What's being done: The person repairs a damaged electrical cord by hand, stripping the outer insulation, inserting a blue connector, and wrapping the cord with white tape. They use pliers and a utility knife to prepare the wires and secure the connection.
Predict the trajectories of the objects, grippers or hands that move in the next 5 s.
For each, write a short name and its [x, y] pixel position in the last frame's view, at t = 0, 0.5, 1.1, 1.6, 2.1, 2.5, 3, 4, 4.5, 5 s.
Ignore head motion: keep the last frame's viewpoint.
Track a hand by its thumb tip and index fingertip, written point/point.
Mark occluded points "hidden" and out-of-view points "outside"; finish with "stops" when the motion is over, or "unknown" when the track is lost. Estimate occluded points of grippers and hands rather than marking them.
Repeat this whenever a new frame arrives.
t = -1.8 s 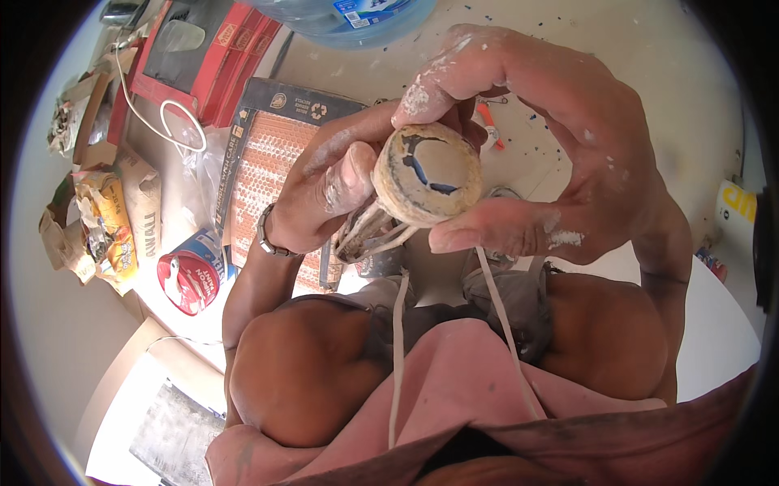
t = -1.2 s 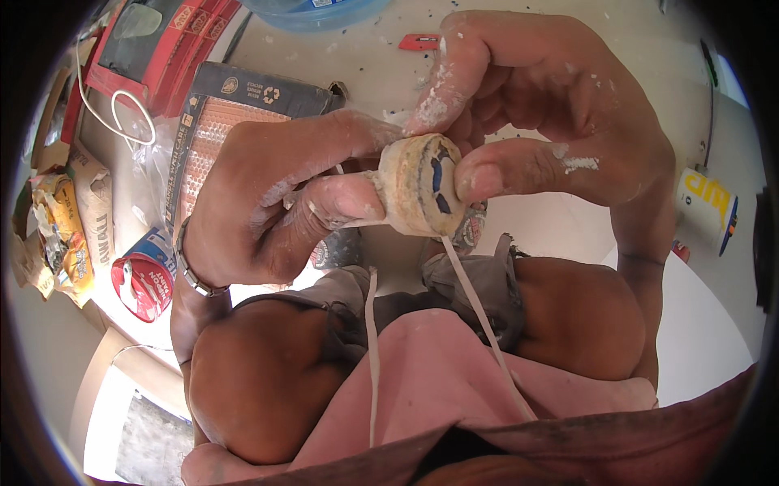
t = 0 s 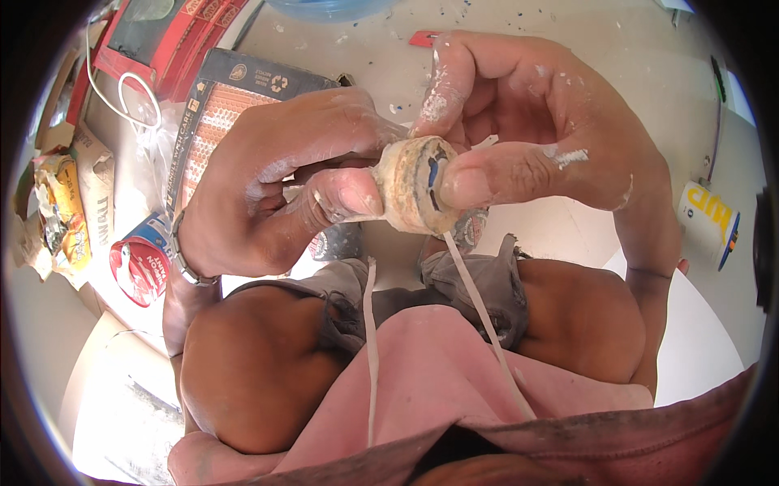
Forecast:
paint-crusted wire paint roller frame: [399, 188] [412, 155] [401, 164] [380, 128] [389, 141] [373, 125] [369, 144] [350, 168] [332, 122] [387, 83]
left hand: [385, 229]/[385, 162] [394, 214]/[386, 113] [394, 224]/[399, 114] [372, 186]/[369, 96] [372, 189]/[391, 94] [371, 173]/[350, 85] [357, 146]/[350, 121] [327, 169]/[346, 141] [317, 81]/[344, 86] [346, 187]/[399, 5]
right hand: [465, 208]/[415, 129] [493, 163]/[427, 94] [478, 183]/[424, 110] [451, 134]/[414, 92] [453, 138]/[417, 91] [467, 130]/[441, 108] [484, 149]/[445, 91] [395, 168]/[401, 119] [408, 188]/[376, 33] [389, 173]/[426, 3]

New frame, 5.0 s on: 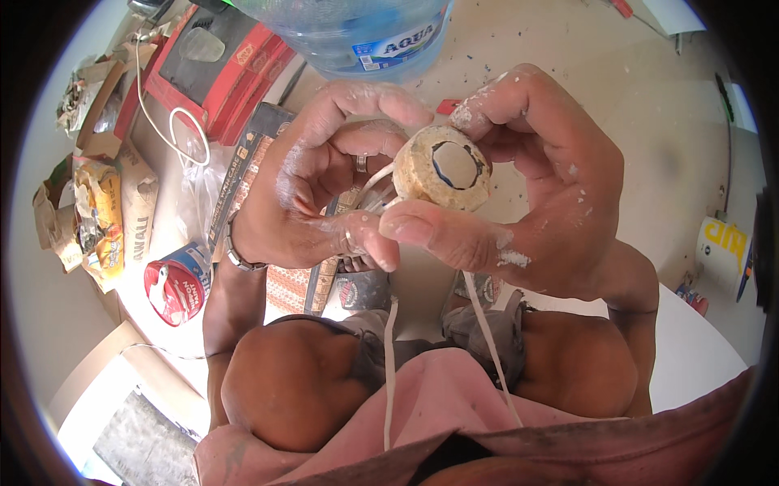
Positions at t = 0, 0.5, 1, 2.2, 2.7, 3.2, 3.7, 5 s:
paint-crusted wire paint roller frame: [411, 180] [410, 212] [397, 212] [378, 239] [372, 241] [387, 194] [400, 188] [388, 168]
left hand: [383, 251]/[421, 113] [397, 242]/[393, 183] [390, 243]/[384, 184] [360, 216]/[396, 216] [360, 228]/[374, 223] [378, 224]/[386, 149] [387, 230]/[402, 152] [390, 214]/[380, 127]
right hand: [412, 242]/[439, 116] [467, 208]/[428, 160] [443, 212]/[414, 158] [436, 238]/[422, 175] [424, 246]/[412, 197] [443, 187]/[412, 146] [433, 189]/[416, 143] [454, 151]/[414, 118]

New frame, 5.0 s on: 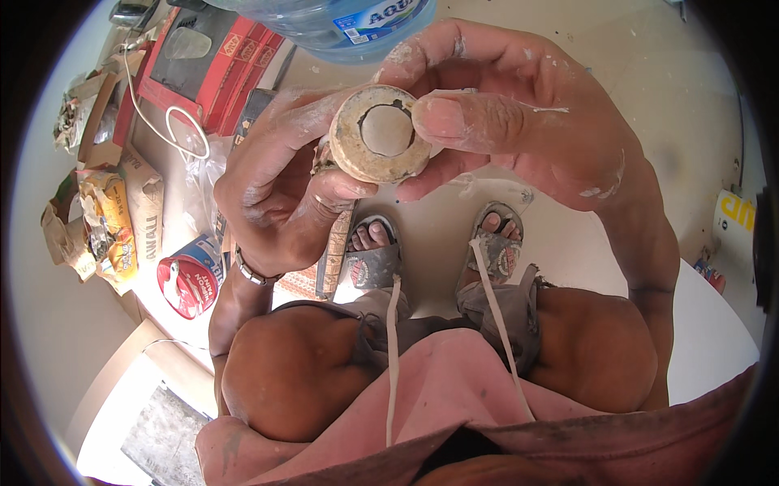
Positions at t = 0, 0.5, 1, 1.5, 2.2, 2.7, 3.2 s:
paint-crusted wire paint roller frame: [363, 141] [350, 153] [344, 181] [448, 196] [515, 101] [507, 105] [358, 93]
left hand: [373, 192]/[353, 98] [324, 159]/[348, 102] [309, 88]/[390, 91] [369, 12]/outside [380, 16]/[412, 5] [390, 46]/[412, 21] [292, 94]/[301, 79]
right hand: [430, 113]/[388, 83] [411, 144]/[391, 112] [401, 105]/[383, 37] outside outside/[392, 14] [407, 11]/[406, 20] [454, 120]/[442, 80]

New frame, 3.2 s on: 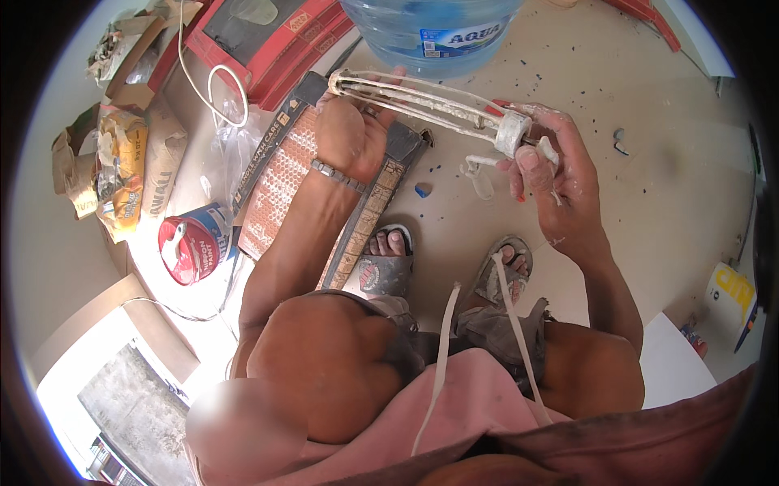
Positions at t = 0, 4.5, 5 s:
paint-crusted wire paint roller frame: [432, 104] [502, 138] [498, 144]
left hand: [359, 86]/[372, 74] [304, 104]/[359, 85] [303, 99]/[347, 72]

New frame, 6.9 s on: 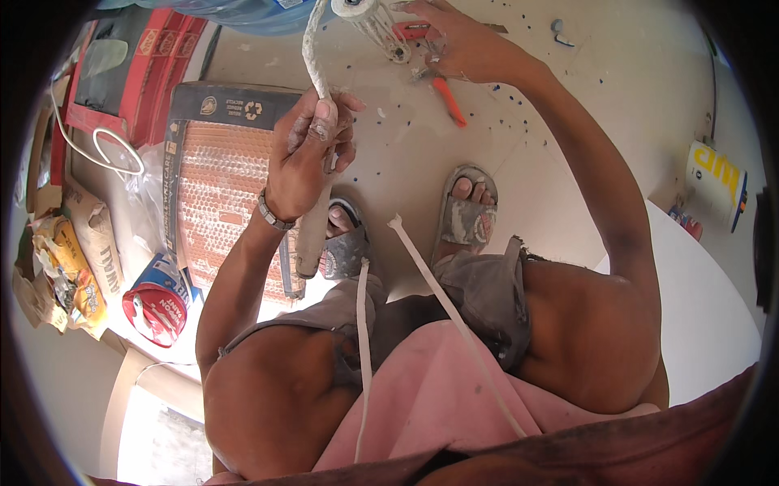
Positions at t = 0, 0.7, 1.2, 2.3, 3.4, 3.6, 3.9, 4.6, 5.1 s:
paint-crusted wire paint roller frame: [371, 22] [373, 31] [374, 40] [377, 46] [378, 13] [383, 15] [394, 18] [391, 25] [407, 37]
left hand: [327, 99]/[361, 108] [318, 96]/[340, 120] [319, 99]/[336, 125] [346, 106]/[362, 133] [354, 72]/[367, 111] [360, 75]/[372, 117] [382, 95]/[383, 120] [376, 106]/[383, 127] [378, 109]/[379, 132]
right hand: [429, 47]/[411, 21] [390, 65]/[383, 39] [392, 65]/[386, 42] [396, 62]/[393, 43] [444, 7]/outside [419, 9]/outside [430, 10]/outside [448, 74]/[461, 24] [449, 105]/[464, 47]

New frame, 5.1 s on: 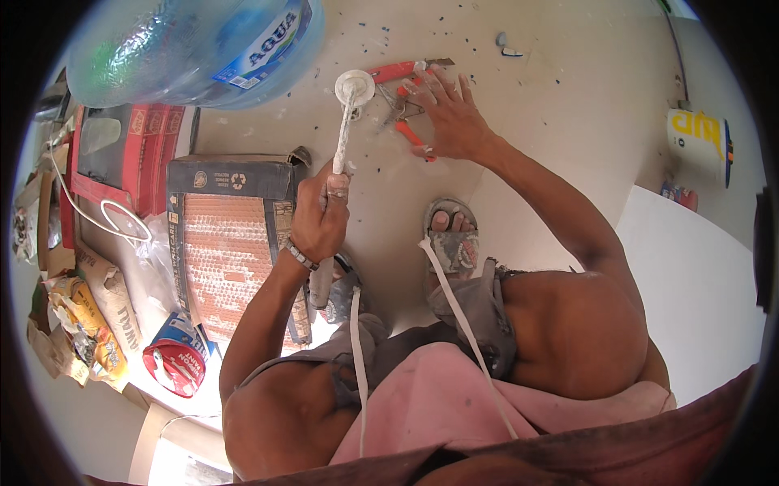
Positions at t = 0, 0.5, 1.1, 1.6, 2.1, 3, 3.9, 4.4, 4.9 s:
paint-crusted wire paint roller frame: [354, 95] [345, 89] [355, 92] [355, 86] [366, 83] [343, 84] [356, 78] stops
orange-handled metal snips: [403, 113] [418, 110] [464, 60] outside [574, 49] [420, 68] [399, 66] [390, 66] hidden
left hand: [339, 168]/[349, 185] [333, 161]/[341, 186] [339, 163]/[343, 177] [340, 161]/[344, 176] [344, 158]/[348, 174] [336, 151]/[342, 177] [347, 150]/[349, 173] [339, 147]/[343, 170] [350, 146]/[350, 170]
right hand: [415, 144]/[418, 86] [428, 140]/[441, 108] [449, 85]/[459, 105] [470, 34]/[450, 44] [491, 53]/[479, 77] [419, 50]/[446, 57] unknown

